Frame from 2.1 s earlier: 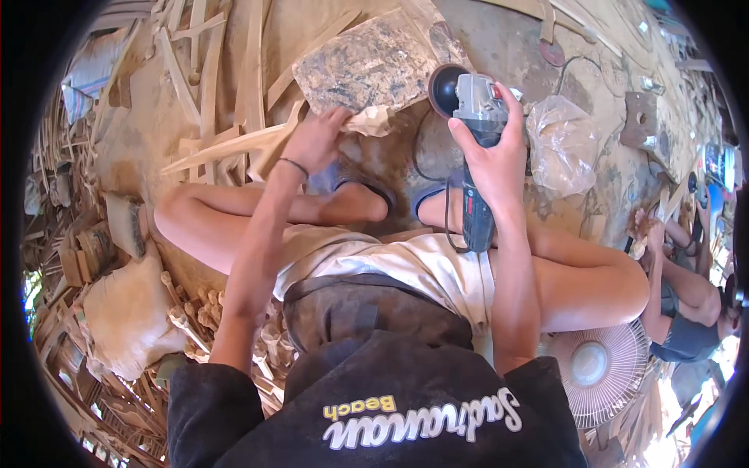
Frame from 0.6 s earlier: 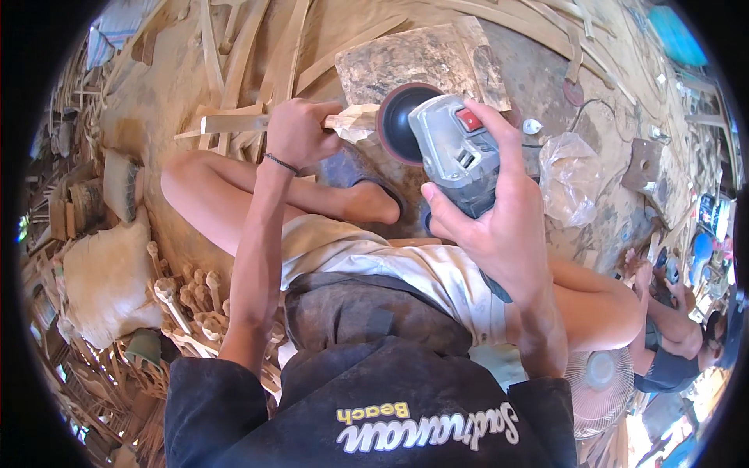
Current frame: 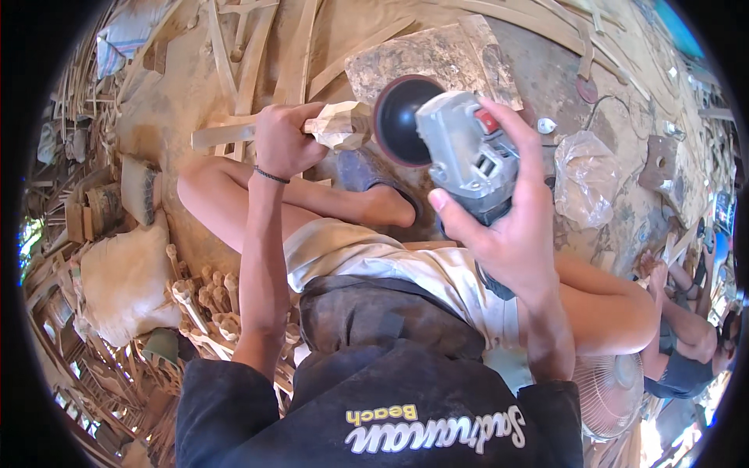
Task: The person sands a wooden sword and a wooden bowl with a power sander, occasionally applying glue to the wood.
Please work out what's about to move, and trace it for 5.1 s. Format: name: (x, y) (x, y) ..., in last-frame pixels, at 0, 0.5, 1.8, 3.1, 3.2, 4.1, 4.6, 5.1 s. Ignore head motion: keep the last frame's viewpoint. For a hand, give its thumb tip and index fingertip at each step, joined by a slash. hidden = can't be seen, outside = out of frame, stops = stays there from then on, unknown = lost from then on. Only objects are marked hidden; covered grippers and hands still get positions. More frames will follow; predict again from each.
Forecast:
wooden sword with faceted pommel: (228, 132) (231, 134) (297, 104) (322, 52) (322, 52) (312, 63) (292, 69) (282, 78)
angle grinder with sanding disc: (474, 170) (457, 165) (545, 169) (474, 146) (477, 147) (482, 153) (488, 154) (474, 144)
left hand: (336, 126)/(330, 114) (336, 130)/(331, 116) (256, 95)/(262, 107) (249, 3)/(233, 27) (249, 4)/(233, 26) (241, 25)/(235, 42) (233, 48)/(223, 63) (240, 66)/(240, 77)
right hand: (445, 194)/(485, 104) (425, 194)/(468, 100) (533, 143)/(574, 123) (455, 143)/(491, 107) (456, 144)/(494, 109) (459, 142)/(495, 114) (466, 143)/(503, 116) (451, 133)/(488, 105)

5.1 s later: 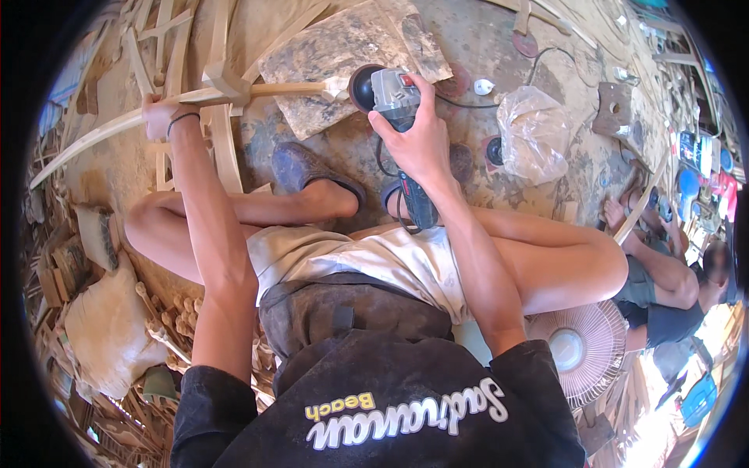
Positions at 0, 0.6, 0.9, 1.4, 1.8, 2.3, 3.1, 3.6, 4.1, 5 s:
wooden sword with faceted pommel: (201, 96) (200, 92) (204, 90) (162, 84) (107, 99) (93, 113) (99, 114) (89, 127) (66, 150) (97, 105)
angle grinder with sanding disc: (401, 123) (397, 126) (403, 129) (455, 144) (449, 138) (440, 141) (347, 87) (365, 80) (344, 84) (344, 84)
left hand: (159, 95)/(161, 106) (160, 87)/(161, 98) (167, 87)/(169, 91) (114, 86)/(123, 87) (67, 113)/(76, 100) (66, 112)/(76, 109) (76, 103)/(84, 105) (106, 130)/(115, 125) (88, 133)/(97, 127) (81, 106)/(88, 94)
right hand: (374, 116)/(411, 79) (379, 122)/(416, 84) (383, 118)/(419, 83) (440, 111)/(483, 90) (479, 94)/(453, 86) (482, 94)/(444, 95) (394, 65)/(346, 82) (366, 128)/(390, 113) (461, 105)/(460, 113) (558, 85)/(559, 84)

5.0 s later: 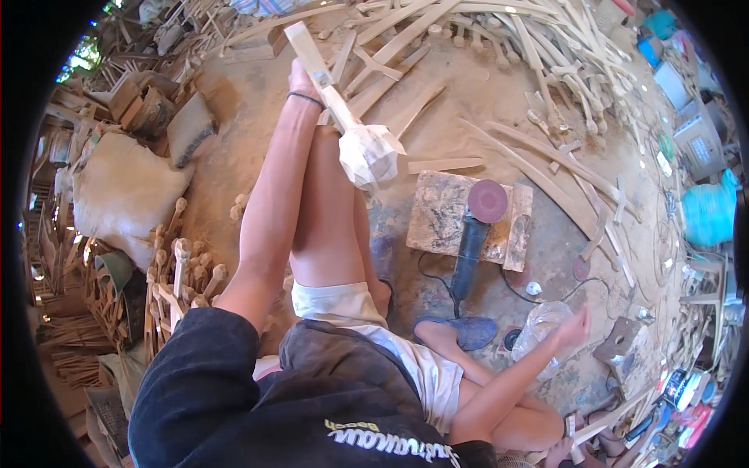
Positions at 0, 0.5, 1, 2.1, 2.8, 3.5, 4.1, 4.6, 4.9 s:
wooden sword with faceted pommel: (314, 73) (323, 82) (338, 86) (330, 87) (332, 86) (299, 84) (348, 84) (361, 85) (363, 86)
small white glue bottle: (532, 289) (532, 289) (532, 289) (532, 289) (532, 289) (526, 287) (530, 282) (492, 246) (481, 233)
left hand: (306, 56)/(317, 56) (308, 59)/(318, 62) (322, 59)/(328, 63) (316, 63)/(307, 69) (318, 57)/(318, 57) (288, 55)/(298, 64) (337, 52)/(348, 61) (342, 48)/(348, 61) (345, 53)/(351, 51)
right hand: (583, 309)/(584, 309) (395, 141)/(392, 121) (373, 212)/(380, 175) (417, 191)/(415, 163) (447, 189)/(511, 149) (515, 284)/(535, 286) (484, 299)/(513, 283) (452, 270)/(489, 269) (457, 265)/(490, 265)

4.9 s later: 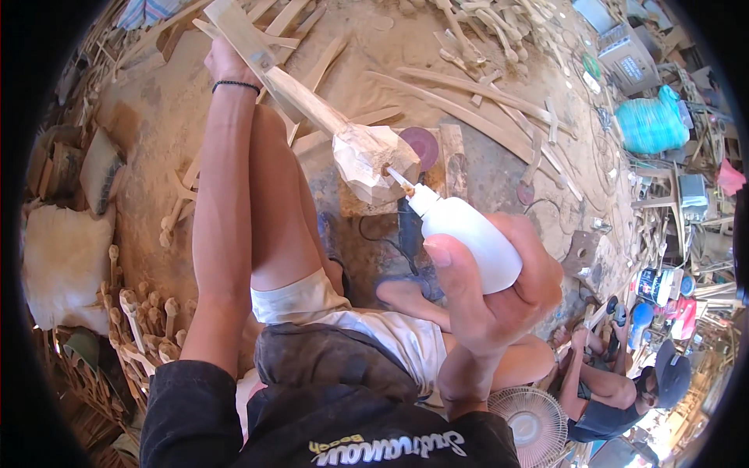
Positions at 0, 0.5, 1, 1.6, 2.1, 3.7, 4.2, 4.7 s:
wooden sword with faceted pommel: (258, 58) (255, 56) (250, 57) (236, 40) (239, 32) (247, 49) (228, 60) (208, 80)
small white glue bottle: (468, 240) (488, 245) (507, 258) (492, 227) (479, 226) stops
left hand: (233, 29)/(239, 25) (231, 24)/(238, 37) (225, 25)/(236, 39) (229, 14)/(230, 10) (211, 3)/(198, 19) (225, 29)/(240, 24) (208, 43)/(223, 40) (199, 59)/(196, 69)
right hand: (414, 244)/(452, 231) (421, 240)/(465, 227) (444, 247)/(470, 237) (479, 222)/(488, 220) (493, 259)/(500, 257) (432, 123)/(482, 56) (446, 170)/(463, 169) (418, 171)/(393, 176)

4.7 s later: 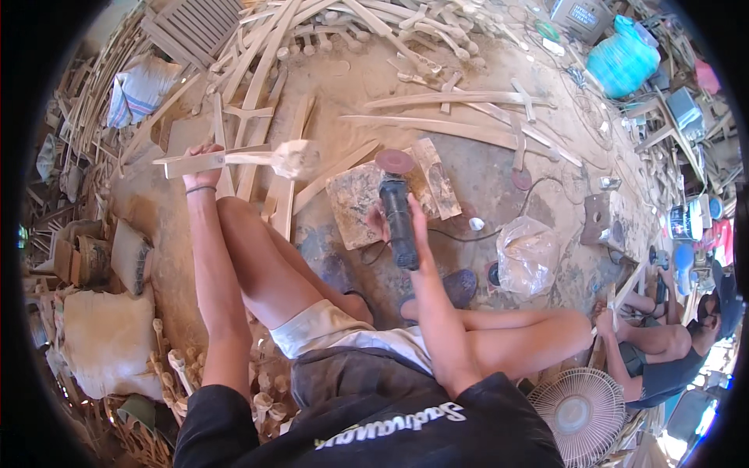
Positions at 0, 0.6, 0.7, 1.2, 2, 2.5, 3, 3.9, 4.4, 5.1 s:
wooden sword with faceted pommel: (208, 160) (270, 178) (270, 186) (296, 203) (288, 197) (288, 196) (278, 202) (274, 213) stops
angle grinder with sanding disc: (398, 213) (488, 264) (478, 260) (439, 262) (431, 258) (438, 260) (454, 265) (433, 261) (399, 262) (407, 263)
left hand: (195, 145)/(195, 153) (246, 164)/(249, 166) (246, 173)/(250, 174) (278, 192)/(278, 197) (274, 185)/(274, 189) (272, 183)/(272, 186) (248, 190)/(248, 196) (334, 236)/(348, 219) (334, 243)/(347, 223) (332, 243)/(344, 227)
right hand: (404, 191)/(383, 202) (486, 246)/(504, 245) (472, 242)/(486, 243) (422, 255)/(456, 238) (413, 252)/(444, 236) (419, 255)/(451, 240) (436, 251)/(466, 244) (418, 268)/(457, 230) (394, 273)/(421, 226) (398, 274)/(430, 229)

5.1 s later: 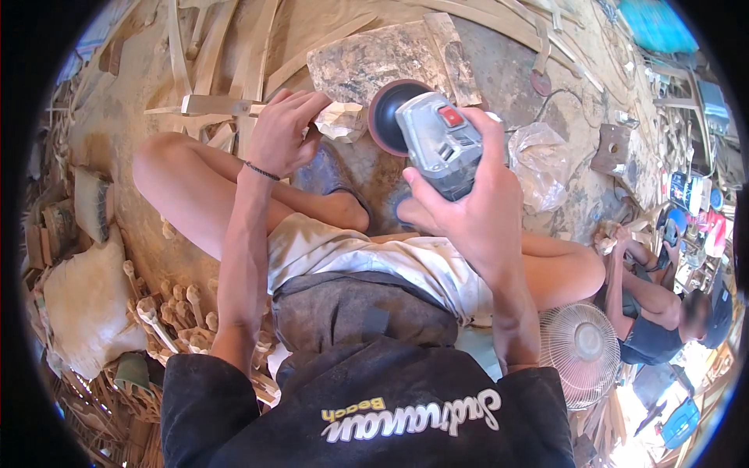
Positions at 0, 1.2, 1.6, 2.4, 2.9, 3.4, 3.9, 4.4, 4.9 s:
wooden sword with faceted pommel: (222, 106) (203, 110) (200, 110) (212, 109) (206, 116) (199, 124) (200, 122) (236, 65) (375, 80)
angle grinder with sanding disc: (445, 158) (446, 165) (452, 169) (428, 179) (456, 178) (435, 171) (423, 178) (521, 187) (533, 195)
left hand: (309, 131)/(326, 108) (286, 139)/(302, 105) (283, 137)/(297, 104) (293, 115)/(297, 91) (308, 120)/(295, 109) (314, 124)/(294, 118) (303, 122)/(291, 111) (349, 137)/(373, 116) (369, 195)/(372, 189)
right hand: (414, 173)/(465, 111) (404, 184)/(472, 121) (413, 183)/(481, 127) (394, 209)/(460, 125) (421, 200)/(471, 131) (403, 202)/(457, 118) (389, 204)/(439, 130) (524, 160)/(547, 144) (546, 165)/(562, 154)

